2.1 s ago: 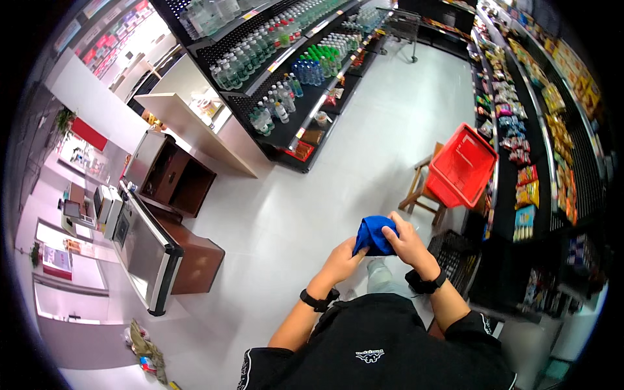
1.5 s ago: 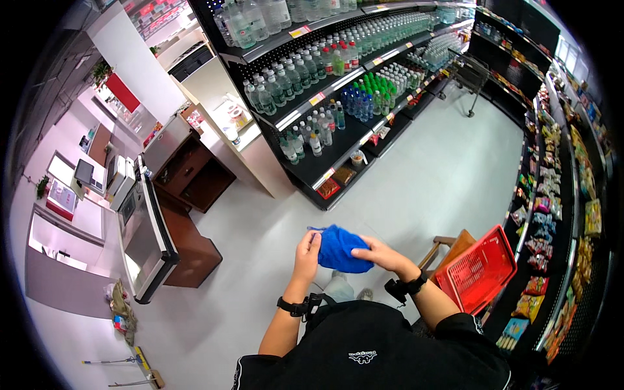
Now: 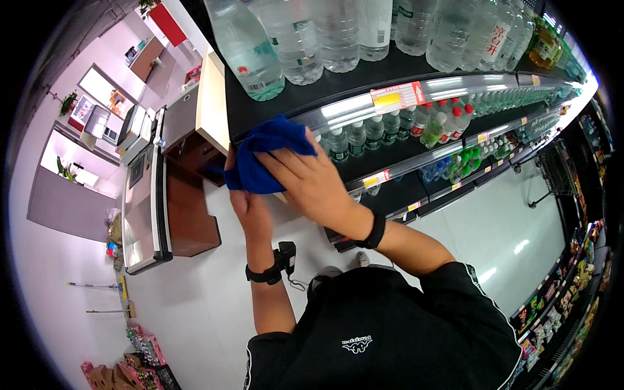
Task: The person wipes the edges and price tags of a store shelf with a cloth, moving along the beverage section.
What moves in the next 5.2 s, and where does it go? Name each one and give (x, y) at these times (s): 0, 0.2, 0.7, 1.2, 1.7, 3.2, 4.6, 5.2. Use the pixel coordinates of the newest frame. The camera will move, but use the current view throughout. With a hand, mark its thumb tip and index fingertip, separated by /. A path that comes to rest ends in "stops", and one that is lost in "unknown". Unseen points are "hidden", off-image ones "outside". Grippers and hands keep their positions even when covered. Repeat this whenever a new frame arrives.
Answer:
blue cleaning cloth: (265, 154) (342, 128) (257, 160) (303, 144) (421, 110) (424, 99) (412, 117) (495, 91)
left hand: (251, 174)/(233, 150) (238, 172)/(226, 148) (245, 175)/(236, 152) (251, 166)/(241, 139) (259, 156)/(242, 135) (227, 159)/(208, 146) (374, 149)/(377, 127) (387, 149)/(373, 124)
right hand: (281, 184)/(262, 155) (359, 155)/(334, 126) (266, 189)/(245, 163) (307, 177)/(293, 146) (416, 132)/(414, 102) (414, 128)/(417, 94) (410, 152)/(402, 115) (487, 114)/(490, 90)

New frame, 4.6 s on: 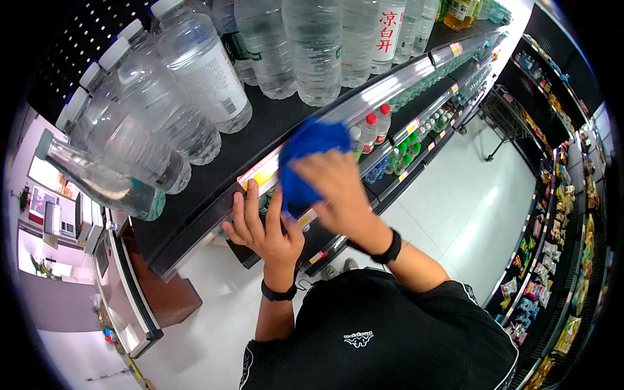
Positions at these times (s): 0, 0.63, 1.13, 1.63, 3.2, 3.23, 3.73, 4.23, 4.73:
blue cleaning cloth: (310, 161) (410, 83) (436, 70) (393, 108) (269, 130) (283, 121) (152, 241) (286, 123) (193, 205)
left hand: (279, 210)/(276, 187) (270, 240)/(251, 212) unknown
right hand: (320, 198)/(296, 166) (406, 112)/(403, 85) (431, 88)/(430, 64) (394, 139)/(383, 114) (293, 144)/(282, 121) (295, 142)/(286, 119) (179, 268)/(159, 246) (298, 141)/(297, 118) (221, 236)/(199, 207)

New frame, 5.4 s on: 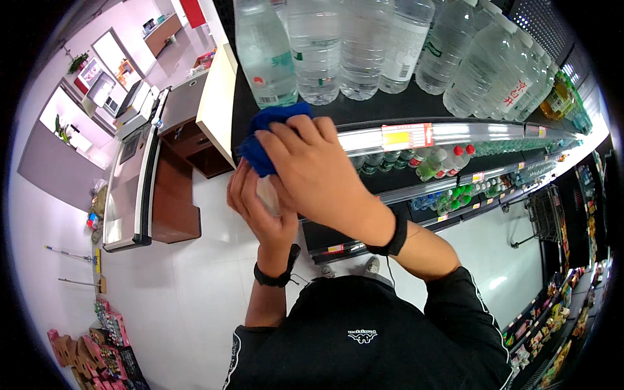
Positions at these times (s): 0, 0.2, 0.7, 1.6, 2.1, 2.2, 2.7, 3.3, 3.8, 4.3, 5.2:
blue cleaning cloth: (268, 135) (236, 138) (242, 69) (238, 140) (336, 191) (413, 141) (385, 115) (289, 127) (326, 135) (208, 183) (372, 113)
left hand: (289, 187)/(257, 164) (285, 180)/(233, 154) (243, 66)/(237, 51) (231, 151)/(242, 120) (318, 222)/(313, 166) (315, 209)/(300, 162) (295, 188)/(298, 161) (305, 189)/(291, 166) (276, 195)/(272, 172) (281, 204)/(267, 179) (269, 197)/(273, 184)
right hand: (282, 175)/(269, 135) (246, 172)/(232, 127) (337, 143)/(324, 127) (333, 148)/(322, 128) (357, 194)/(351, 149) (414, 153)/(417, 117) (364, 127)/(368, 107) (255, 157)/(237, 139) (313, 154)/(299, 125) (202, 204)/(184, 197) (377, 118)/(386, 110)

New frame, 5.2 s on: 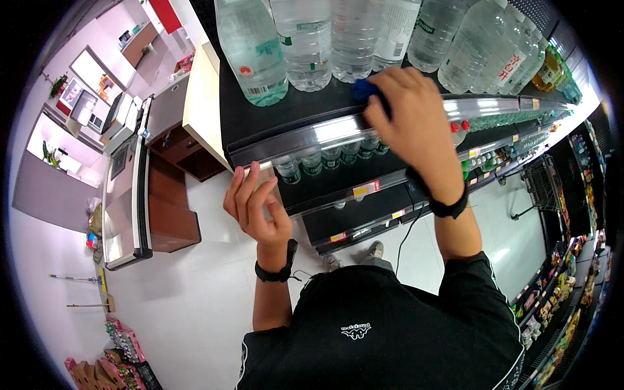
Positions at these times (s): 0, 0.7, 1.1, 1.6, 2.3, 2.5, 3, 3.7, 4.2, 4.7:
blue cleaning cloth: (369, 95) (266, 133) (273, 136) (194, 153) (313, 132) (383, 111) (437, 107) (402, 115) (370, 110) (362, 97)
tapered teal water bottle: (251, 53) (251, 53) (251, 53) (251, 53) (251, 53) (251, 53) (244, 30) (279, 13) (277, 16) (271, 22)
left hand: (268, 193)/(271, 179) (271, 194)/(263, 177) (254, 189)/(253, 170) (197, 125)/(203, 106) (250, 165)/(252, 145) (252, 165)/(251, 142) (253, 73)/(225, 61) (307, 63)/(227, 48) (310, 58)/(218, 44) (285, 71)/(229, 58)
right hand: (374, 100)/(382, 90) (243, 168)/(218, 151) (286, 160)/(261, 143) (200, 152)/(170, 135) (336, 154)/(323, 129) (403, 132)/(397, 110) (444, 127)/(447, 106) (416, 135)/(415, 116) (389, 112)/(373, 90) (371, 82)/(359, 67)

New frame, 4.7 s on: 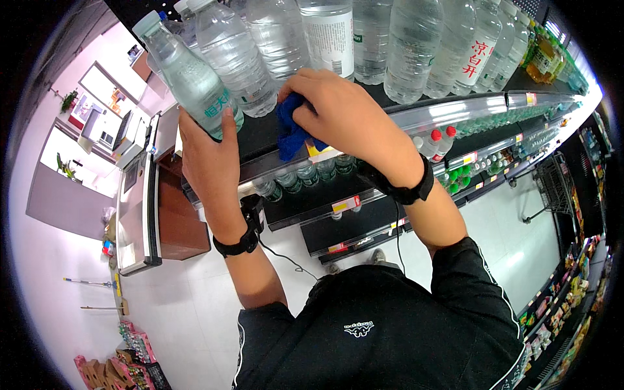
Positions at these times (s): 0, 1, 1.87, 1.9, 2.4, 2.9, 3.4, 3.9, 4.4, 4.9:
blue cleaning cloth: (294, 127) (243, 180) (263, 177) (276, 174) (349, 143) (332, 148) (235, 186) (350, 149) (342, 153) (481, 112)
left hand: (229, 111)/(185, 105) (204, 119)/(188, 95) (186, 174)/(183, 157) (188, 177)/(185, 160) (179, 100)/(181, 82) (198, 85)/(194, 66) (162, 181)/(165, 163) (213, 222)/(205, 201) (296, 180)/(286, 155) (308, 171)/(297, 144)
right hand: (302, 110)/(290, 97) (246, 202)/(219, 187) (279, 173)/(256, 161) (294, 166)/(272, 151) (370, 135)/(358, 114) (350, 142)/(335, 121) (202, 213)/(181, 193) (365, 151)/(356, 124) (351, 168)/(341, 136) (484, 123)/(485, 98)

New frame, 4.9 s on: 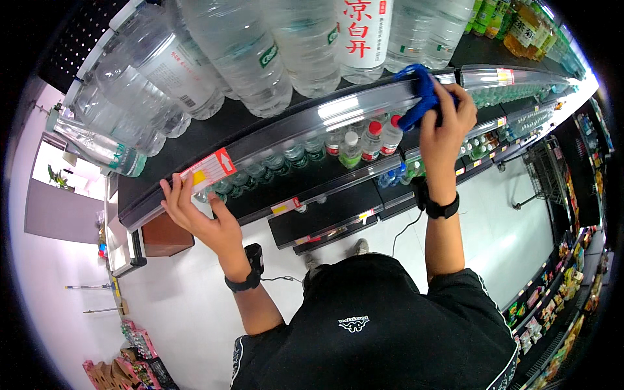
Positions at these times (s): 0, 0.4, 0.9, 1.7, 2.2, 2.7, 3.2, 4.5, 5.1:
blue cleaning cloth: (421, 97) (284, 141) (260, 129) (429, 91) (218, 173) (441, 93) (330, 121) (233, 163) (426, 95)
left hand: (206, 193)/(187, 173) (208, 188)/(183, 172) (207, 187)/(183, 172) (214, 186)/(189, 175) (221, 189)/(189, 175) (214, 194)/(190, 175) (205, 220)/(201, 208) (223, 230)/(226, 226) (308, 185)/(315, 180)
right hand: (429, 111)/(425, 78) (310, 159)/(288, 128) (251, 171)/(224, 161) (436, 107)/(433, 83) (236, 197)/(219, 181) (456, 99)/(452, 78) (350, 135)/(333, 110) (246, 192)/(217, 178) (441, 107)/(428, 88)

